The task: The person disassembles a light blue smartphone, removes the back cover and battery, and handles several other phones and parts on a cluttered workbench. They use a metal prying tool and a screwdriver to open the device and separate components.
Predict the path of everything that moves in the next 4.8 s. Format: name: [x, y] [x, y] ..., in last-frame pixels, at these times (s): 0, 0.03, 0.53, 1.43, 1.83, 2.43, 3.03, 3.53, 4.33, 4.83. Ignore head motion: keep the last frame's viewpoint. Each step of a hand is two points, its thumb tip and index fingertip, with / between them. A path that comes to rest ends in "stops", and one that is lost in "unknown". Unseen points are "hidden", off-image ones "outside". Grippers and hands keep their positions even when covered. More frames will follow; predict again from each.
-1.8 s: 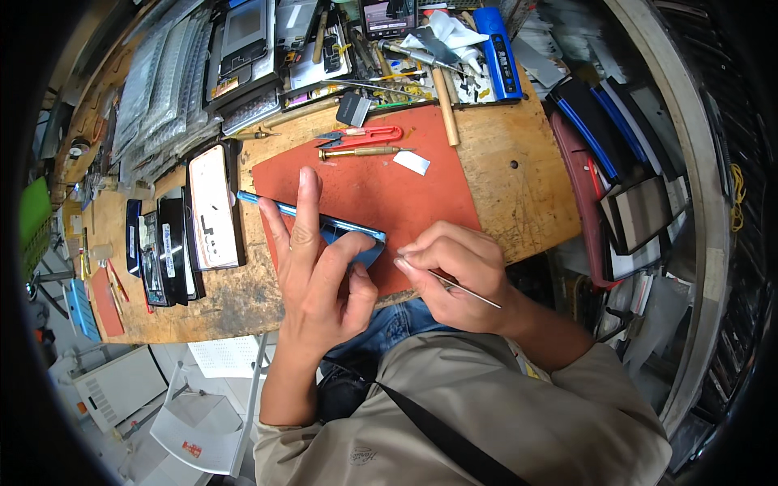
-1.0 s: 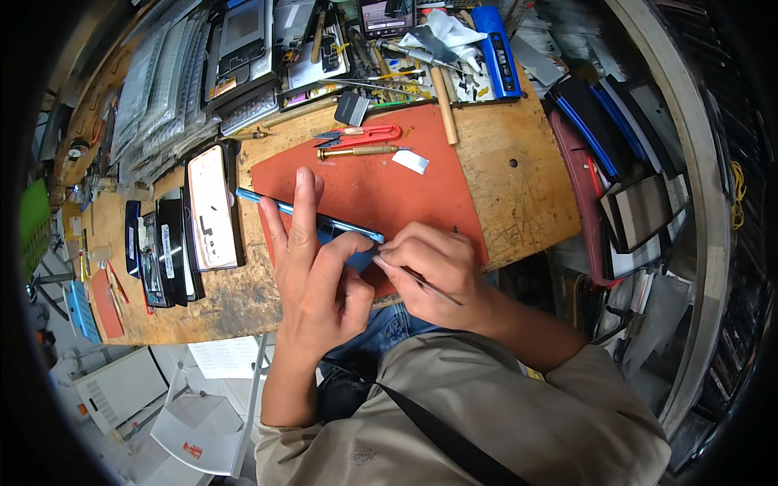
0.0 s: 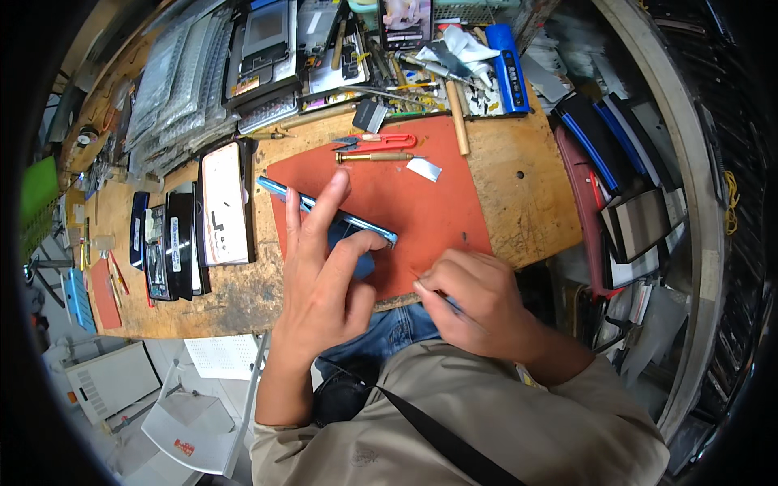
light blue smartphone body: [333, 216] [333, 215] [337, 216] [298, 205] [298, 225] [301, 226] [305, 226] [311, 221] [317, 223] [319, 221]
light blue phone back cover: [344, 245] [344, 243] [336, 242] [307, 234] [311, 258] [317, 262] [322, 263] [327, 261] stops
flat metal prying tool: [450, 303] [464, 305] [425, 244] [490, 187] [474, 271] [451, 272] [435, 267] [446, 272] [438, 256] [436, 250]
left hand: [356, 272]/[370, 244] [359, 271]/[369, 246] [314, 233]/[315, 230] [327, 222]/[289, 229] [334, 256]/[297, 247] [334, 263]/[296, 253] [328, 276]/[300, 253] [326, 280]/[305, 248] [324, 282]/[306, 245] [321, 289]/[305, 251]
right hand: [424, 290]/[435, 287] [430, 291]/[442, 288] [373, 238]/[373, 210] [432, 176]/[418, 121] [403, 277]/[405, 263] [387, 257]/[398, 254] [388, 256]/[388, 250] [389, 252]/[389, 253] [396, 244]/[387, 240] [399, 242]/[394, 237]

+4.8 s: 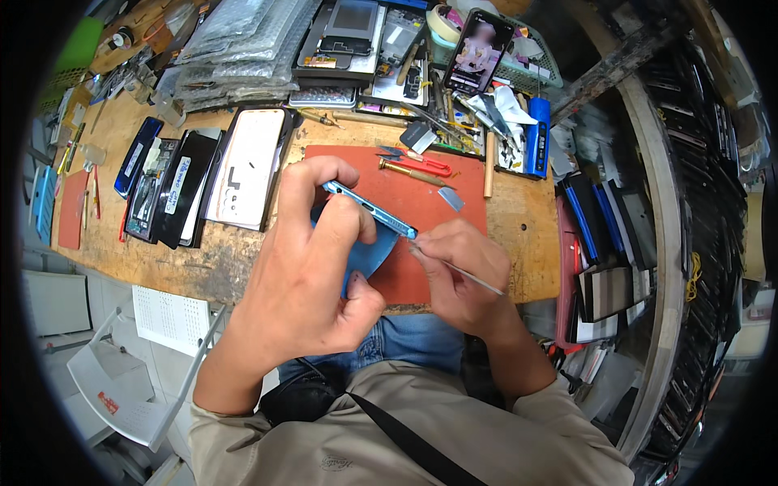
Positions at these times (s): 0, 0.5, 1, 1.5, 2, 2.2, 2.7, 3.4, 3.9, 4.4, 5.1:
light blue smartphone body: [371, 210] [373, 203] [374, 201] [377, 204] [326, 177] [315, 176] [344, 224] [358, 236] [363, 235] [360, 232] [359, 218]
light blue phone back cover: [368, 250] [368, 250] [368, 248] [366, 252] [314, 193] [314, 194] [351, 234] [368, 251] [371, 252] [362, 255] [352, 270]
flat metal prying tool: [455, 267] [445, 260] [443, 265] [432, 254] [442, 235] [474, 225] [415, 232] [469, 251] [467, 253] [456, 262] [447, 282]
left hand: [347, 275]/[353, 232] [342, 277]/[354, 230] [343, 278]/[353, 228] [346, 276]/[369, 226] [278, 171]/[276, 171] [241, 178]/[253, 183] [331, 218]/[320, 224] [350, 253]/[343, 239] [351, 258]/[344, 237] [349, 267]/[344, 233] [349, 278]/[353, 221]
right hand: [420, 254]/[423, 246] [414, 247]/[417, 243] [412, 244]/[417, 243] [408, 246]/[414, 245] [404, 228]/[414, 229] [425, 208]/[436, 205] [383, 223]/[377, 208] [425, 255]/[429, 244] [423, 252]/[429, 249] [420, 259]/[422, 255] [417, 270]/[419, 262]

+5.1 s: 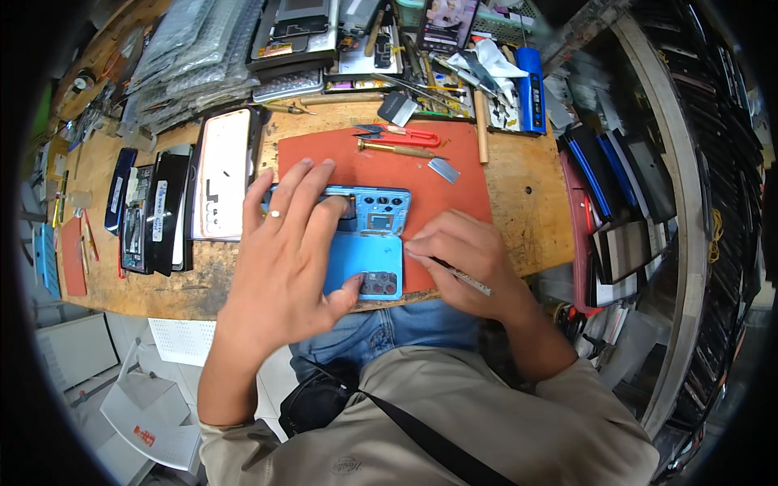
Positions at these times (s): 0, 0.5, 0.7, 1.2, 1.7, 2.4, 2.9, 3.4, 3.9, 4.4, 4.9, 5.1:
light blue smartphone body: [345, 209] [332, 192] [332, 187] [341, 195] [336, 195] [336, 195] [335, 193] [344, 193] [351, 201] [311, 222] [342, 214] [346, 216]
light blue phone back cover: [346, 266] [331, 260] [331, 259] [336, 257] [339, 241] [347, 255] [355, 305] [239, 127] stops
flat metal prying tool: [450, 269] [381, 239] [332, 228] [489, 238] [436, 159] [436, 159] [436, 159] [436, 159] [445, 149] [445, 144] [446, 139] [446, 137]
small gold screwdriver: [399, 149] [399, 149] [399, 149] [399, 149] [399, 149] [399, 149] [399, 149] [399, 149] [399, 149] [364, 143] [419, 177] [442, 176]
white panel with black rim: hidden hidden hidden hidden hidden [331, 139] [286, 126] stops
left hand: [346, 275]/[339, 214] [312, 270]/[295, 161] [313, 271]/[299, 161] [309, 273]/[300, 185] [325, 274]/[331, 235] [348, 276]/[359, 232] [360, 324]/[375, 297] [302, 199]/[291, 155] [346, 245]/[340, 166] [301, 233]/[280, 183] [356, 249]/[303, 194] [333, 269]/[328, 229]
right hand: [418, 254]/[418, 247] [360, 243]/[367, 235] [321, 232]/[328, 225] [467, 239]/[470, 234] [544, 167]/[547, 161] [385, 191]/[387, 187] [378, 220]/[352, 197] [399, 271]/[387, 246] [452, 159]/[449, 147] [379, 154]/[375, 141] [426, 155]/[438, 142] [429, 174]/[446, 159]

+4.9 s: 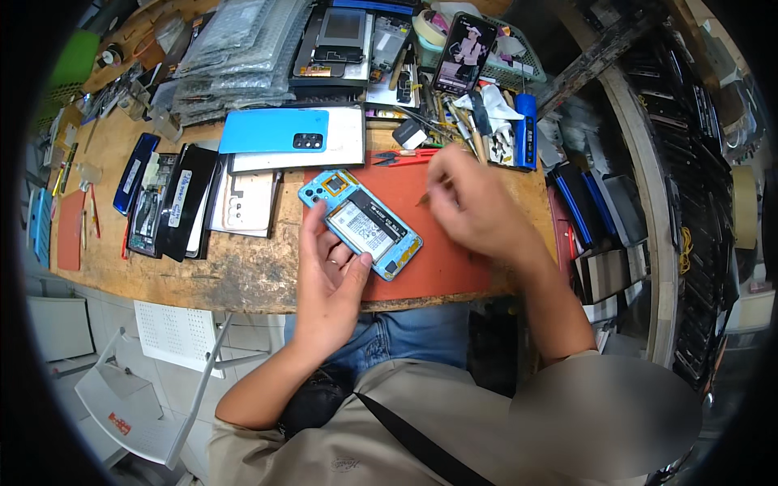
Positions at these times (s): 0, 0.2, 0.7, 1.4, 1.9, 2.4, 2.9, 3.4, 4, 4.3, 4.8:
small gold screwdriver: [433, 194] [451, 195] [439, 213] [432, 223] [427, 231] [434, 224] [442, 217] [447, 223] [452, 230] [447, 228] hidden
left hand: [368, 255]/[326, 202] [347, 270]/[348, 234] [374, 240]/[410, 185] [382, 234]/[405, 197] [416, 241]/[427, 192] [395, 230]/[390, 224] [403, 230]/[399, 221] [406, 237]/[400, 222] [320, 137]/[313, 127] [273, 115]/[268, 103] [422, 239]/[430, 196]
right hand: [437, 179]/[447, 169] [437, 195]/[453, 184] [424, 213]/[437, 199] [403, 230]/[424, 216] [435, 226]/[441, 216] [430, 226]/[432, 218] [440, 215]/[446, 202] [433, 221]/[435, 207] [442, 217]/[459, 206] [432, 218]/[449, 206] [430, 245]/[441, 229]

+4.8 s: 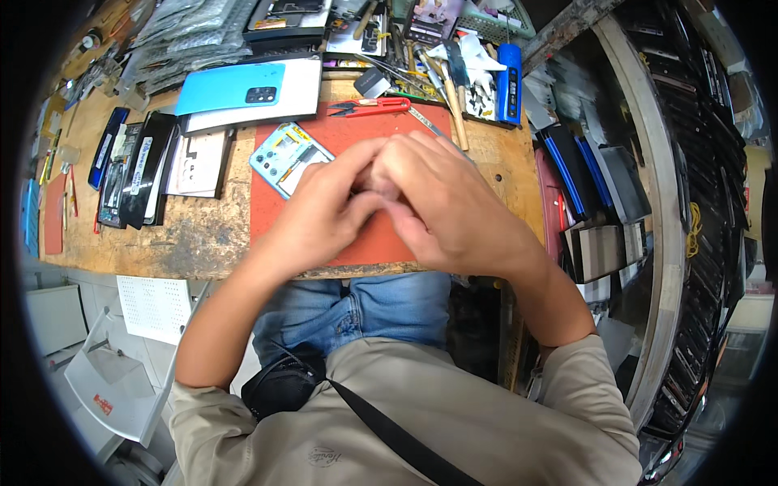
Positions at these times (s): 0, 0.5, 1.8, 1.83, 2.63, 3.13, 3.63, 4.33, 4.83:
light blue smartphone body: [309, 177] [308, 182] [311, 177] [309, 177] [316, 177] [309, 180] [323, 193] [315, 182] [319, 187]
small gold screwdriver: hidden hidden [404, 181] [404, 183] hidden hidden hidden [438, 127] [458, 66]
left hand: [380, 198]/[388, 149] [384, 195]/[393, 138] [380, 208]/[372, 195] [379, 208]/[372, 194] [373, 204]/[376, 191] [367, 208]/[371, 196] [318, 131]/[308, 127] [375, 203]/[373, 195] [305, 106]/[295, 109]
right hand: [384, 203]/[394, 184] [390, 195]/[399, 176] [411, 180]/[416, 163] [410, 180]/[416, 165] outside [410, 156]/[404, 142] [450, 14]/outside [432, 111]/[429, 103] [450, 23]/[452, 15]

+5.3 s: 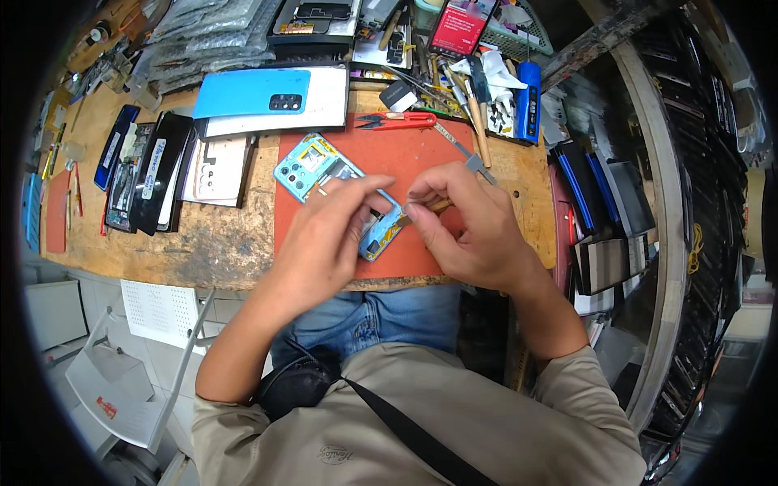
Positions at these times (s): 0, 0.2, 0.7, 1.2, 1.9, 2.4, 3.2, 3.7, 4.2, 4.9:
small gold screwdriver: [430, 208] [422, 203] hidden hidden [409, 216] [417, 218] hidden hidden hidden [408, 219]
left hand: [356, 210]/[382, 180] [365, 220]/[392, 186] [392, 224]/[400, 165] [391, 229]/[403, 172] [369, 231]/[374, 216] [298, 132]/[288, 129] [399, 227]/[408, 167] [394, 222]/[400, 181] [373, 225]/[375, 212] [370, 222]/[370, 209]
right hand: [412, 208]/[416, 191] [404, 203]/[407, 186] [396, 233]/[395, 216] [403, 224]/[402, 209] [419, 207]/[437, 198] [418, 207]/[435, 205] [409, 229]/[405, 215] [409, 232]/[405, 214] [427, 222]/[429, 209] [426, 218]/[426, 201]

